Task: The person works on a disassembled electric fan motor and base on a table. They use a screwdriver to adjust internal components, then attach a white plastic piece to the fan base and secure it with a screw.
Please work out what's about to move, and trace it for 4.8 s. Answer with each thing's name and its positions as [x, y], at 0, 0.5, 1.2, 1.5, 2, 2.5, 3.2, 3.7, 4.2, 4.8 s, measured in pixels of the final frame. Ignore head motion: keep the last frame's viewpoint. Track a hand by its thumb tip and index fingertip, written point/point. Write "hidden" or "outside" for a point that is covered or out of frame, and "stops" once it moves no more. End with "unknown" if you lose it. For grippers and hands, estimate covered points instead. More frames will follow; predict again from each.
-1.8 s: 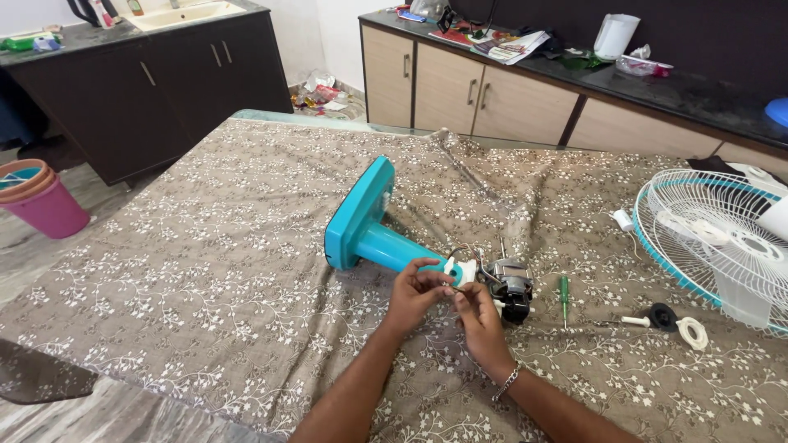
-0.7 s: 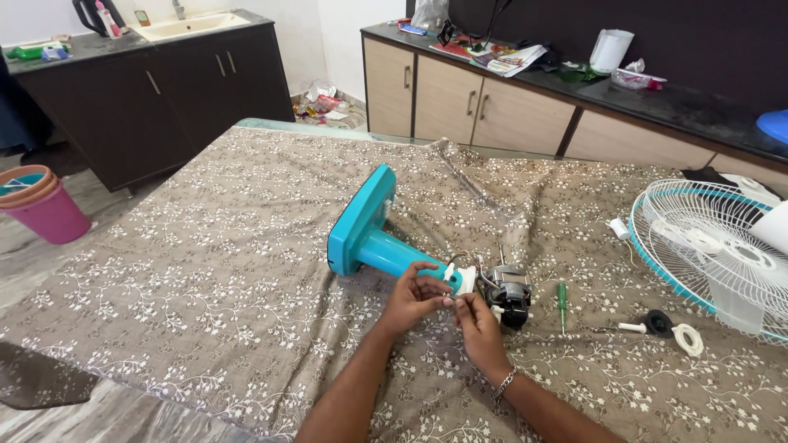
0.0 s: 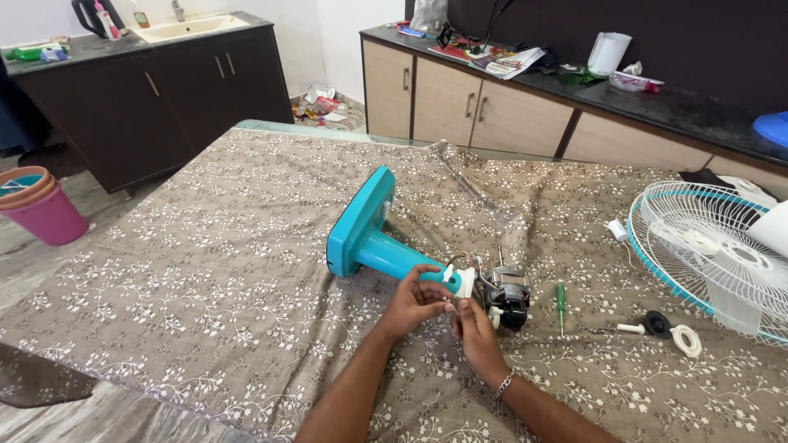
left hand: [446, 306]/[441, 270] [447, 308]/[449, 284] [448, 309]/[448, 281] [449, 303]/[450, 275] [452, 313]/[452, 276] [451, 312]/[453, 273] [442, 301]/[446, 292] stops
right hand: [462, 303]/[448, 310] [462, 304]/[450, 312] [464, 302]/[448, 317] [468, 303]/[456, 322] [464, 307]/[451, 319] [466, 306]/[455, 322] [444, 319]/[461, 305] [448, 313]/[460, 302] [458, 303]/[461, 298] [457, 307]/[450, 294]

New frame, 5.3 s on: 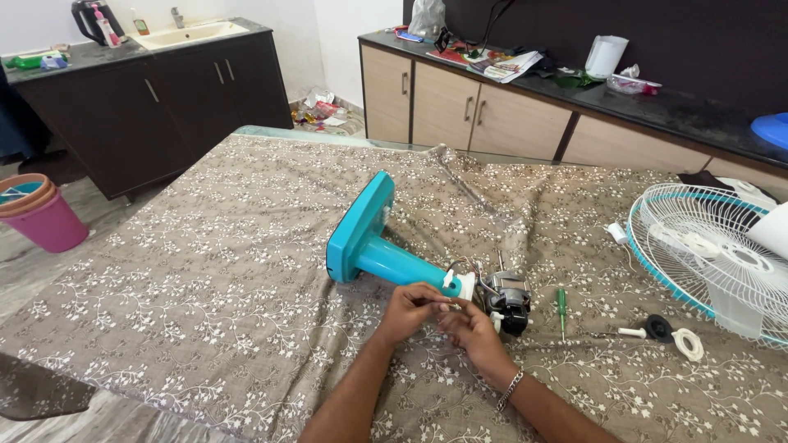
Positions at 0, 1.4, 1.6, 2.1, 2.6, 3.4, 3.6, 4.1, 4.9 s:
left hand: [443, 307]/[446, 301] [441, 305]/[444, 302] [443, 308]/[446, 302] [443, 307]/[445, 301] [441, 305]/[445, 300] [444, 294]/[435, 303] [447, 299]/[439, 304] [446, 306]/[444, 302] [514, 300]/[525, 270]
right hand: [455, 312]/[443, 307] [446, 321]/[441, 303] [464, 304]/[441, 305] [455, 310]/[441, 309] [448, 320]/[439, 309] [445, 327]/[440, 317] [446, 328]/[442, 320] [451, 323]/[449, 315] [529, 289]/[513, 301]

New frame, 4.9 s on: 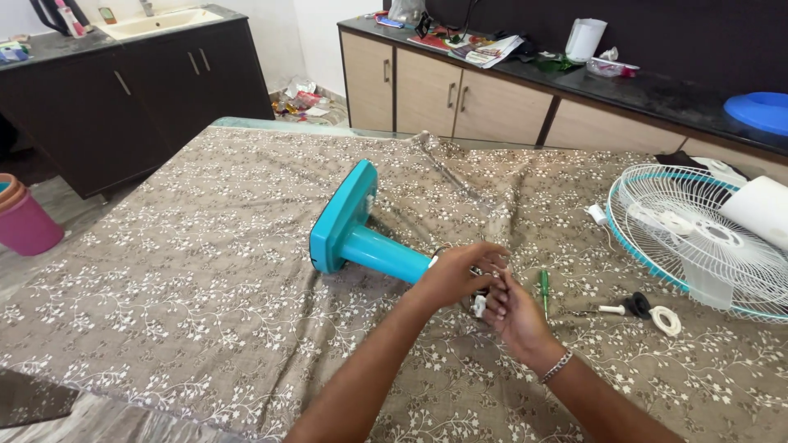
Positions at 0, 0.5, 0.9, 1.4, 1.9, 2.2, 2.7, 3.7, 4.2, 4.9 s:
fan motor: [491, 287] [491, 287] [491, 287] [491, 287] [491, 287] [491, 300] [489, 299] stops
left hand: [495, 283]/[504, 253] [426, 251]/[406, 254] [403, 268]/[398, 272] [426, 288]/[421, 294] [421, 292]/[427, 289] [405, 294]/[408, 292] [422, 282]/[423, 272] [438, 288]/[445, 285] [422, 286]/[430, 282] [421, 276]/[432, 283]
right hand: [510, 272]/[495, 284] [562, 253]/[560, 267] [555, 273]/[556, 279] [503, 261]/[499, 256] [435, 294]/[436, 289] [444, 276]/[450, 266] [445, 268]/[447, 252] [442, 284]/[444, 273] [441, 284]/[442, 272] [436, 290]/[441, 260]

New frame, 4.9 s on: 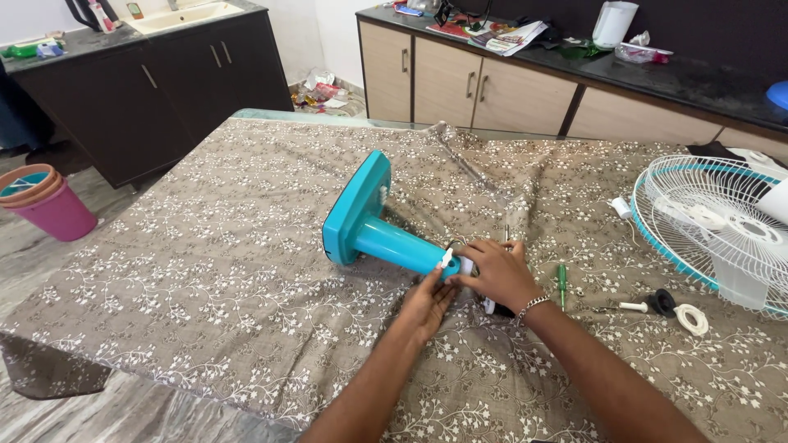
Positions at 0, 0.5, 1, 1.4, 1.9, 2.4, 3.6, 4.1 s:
left hand: [437, 267]/[448, 274] [438, 263]/[450, 271] [447, 261]/[447, 267] [444, 262]/[447, 265] [446, 265]/[448, 270] [453, 268]/[452, 269] [415, 240]/[446, 255] [446, 247]/[448, 251]
right hand: [452, 281]/[457, 252] [454, 272]/[456, 245] [455, 276]/[455, 246] [453, 283]/[454, 250] [453, 288]/[458, 250] [456, 288]/[461, 254] [556, 266]/[562, 257] [570, 297]/[571, 294]

